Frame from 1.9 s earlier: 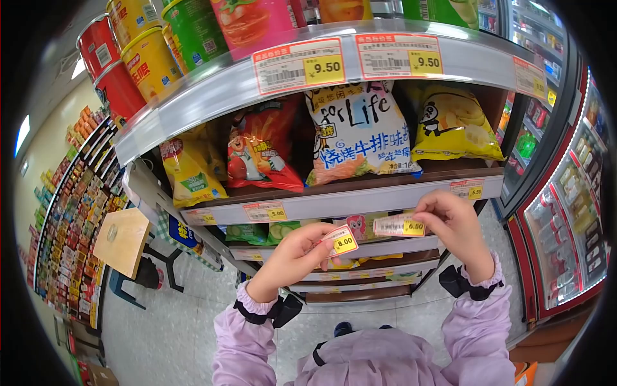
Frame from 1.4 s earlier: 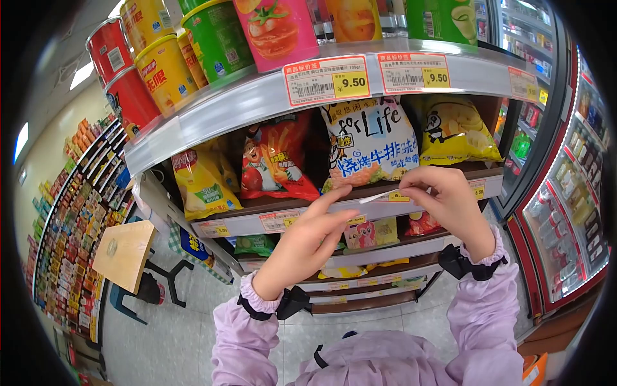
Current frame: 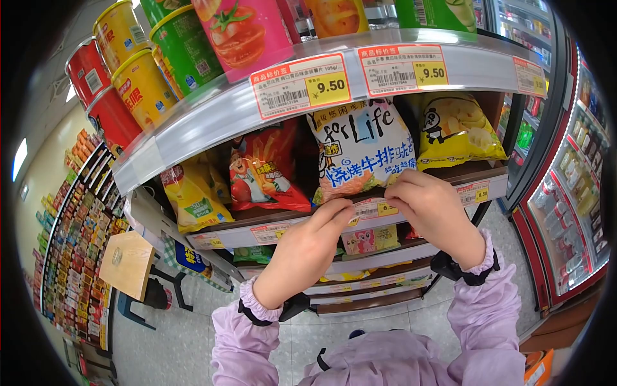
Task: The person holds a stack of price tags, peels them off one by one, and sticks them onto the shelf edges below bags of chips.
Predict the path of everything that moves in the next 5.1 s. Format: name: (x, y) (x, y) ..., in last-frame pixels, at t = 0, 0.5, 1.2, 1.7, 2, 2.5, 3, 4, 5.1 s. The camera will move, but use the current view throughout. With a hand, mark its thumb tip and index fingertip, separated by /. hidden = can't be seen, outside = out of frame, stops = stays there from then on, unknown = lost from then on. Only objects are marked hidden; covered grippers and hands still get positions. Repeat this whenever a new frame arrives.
8.00 price tag: hidden (359, 223) (360, 232) (362, 236) (363, 238) (367, 256) (363, 263) (332, 276) (320, 287)
left hand: (330, 238)/(350, 211) (336, 239)/(351, 217) (342, 248)/(349, 225) (344, 252)/(349, 230) (335, 251)/(354, 232) (362, 262)/(368, 220) (341, 265)/(352, 230) (312, 275)/(326, 263) (302, 284)/(314, 278)
right hand: (396, 203)/(396, 197) (394, 205)/(393, 198) (400, 214)/(389, 203) (399, 215)/(387, 205) (402, 219)/(388, 206) (380, 258)/(386, 239) (374, 256)/(381, 250) (350, 267)/(352, 266) (337, 283)/(338, 281)

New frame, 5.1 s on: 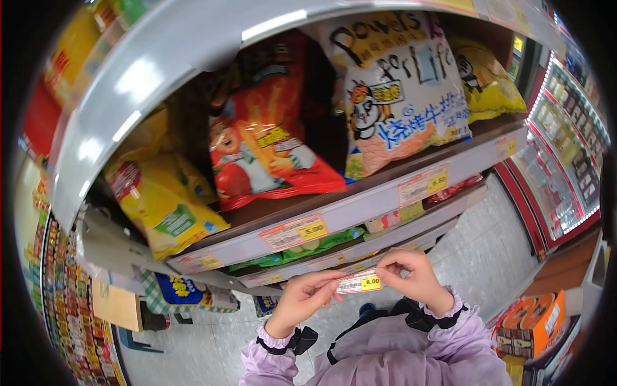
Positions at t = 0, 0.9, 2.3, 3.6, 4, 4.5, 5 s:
8.00 price tag: (359, 283) (424, 258) (465, 198) (463, 196) (463, 195) (470, 198) (469, 200)
left hand: (336, 286)/(346, 274) (413, 256)/(417, 250) (466, 200)/(468, 194) (467, 199)/(468, 195) unknown
right hand: (378, 273)/(378, 270) (447, 252)/(445, 248) (490, 200)/(488, 191) (489, 201)/(485, 192) (490, 200)/(487, 193) (492, 201)/(487, 194) (486, 197)/(484, 187)

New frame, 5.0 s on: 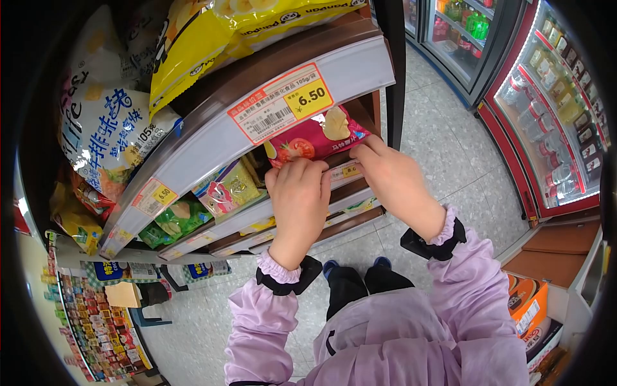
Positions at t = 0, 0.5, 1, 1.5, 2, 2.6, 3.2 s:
right hand: (370, 170)/(362, 156) (363, 169)/(359, 161) (365, 170)/(363, 161) (365, 170)/(363, 163) (366, 159)/(364, 150) stops

